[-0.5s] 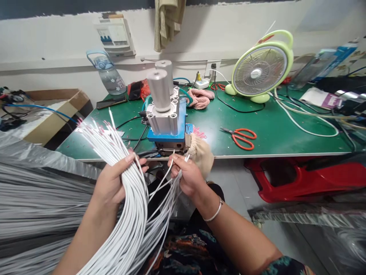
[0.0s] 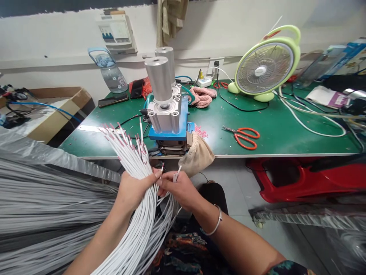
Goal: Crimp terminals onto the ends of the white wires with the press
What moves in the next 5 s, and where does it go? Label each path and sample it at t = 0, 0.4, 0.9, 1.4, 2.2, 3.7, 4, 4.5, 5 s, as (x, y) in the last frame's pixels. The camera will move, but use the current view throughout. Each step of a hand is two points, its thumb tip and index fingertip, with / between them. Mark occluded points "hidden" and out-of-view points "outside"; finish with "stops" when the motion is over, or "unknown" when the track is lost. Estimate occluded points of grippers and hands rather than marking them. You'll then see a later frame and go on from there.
large bundle of white wires: (135, 182) (137, 182) (137, 178) (137, 174) (136, 172) (140, 195) (141, 197) (144, 201) (133, 188)
small bunch of white wires: (169, 208) (172, 196) (171, 193) (174, 190) (173, 190) (172, 196) (173, 198) (171, 201) hidden
right hand: (158, 180)/(157, 186) (172, 152)/(170, 161) (172, 155)/(174, 166) (173, 152)/(169, 157) (174, 152)/(170, 157) (173, 152)/(170, 158) (174, 160)/(171, 171) (165, 164)/(163, 173) unknown

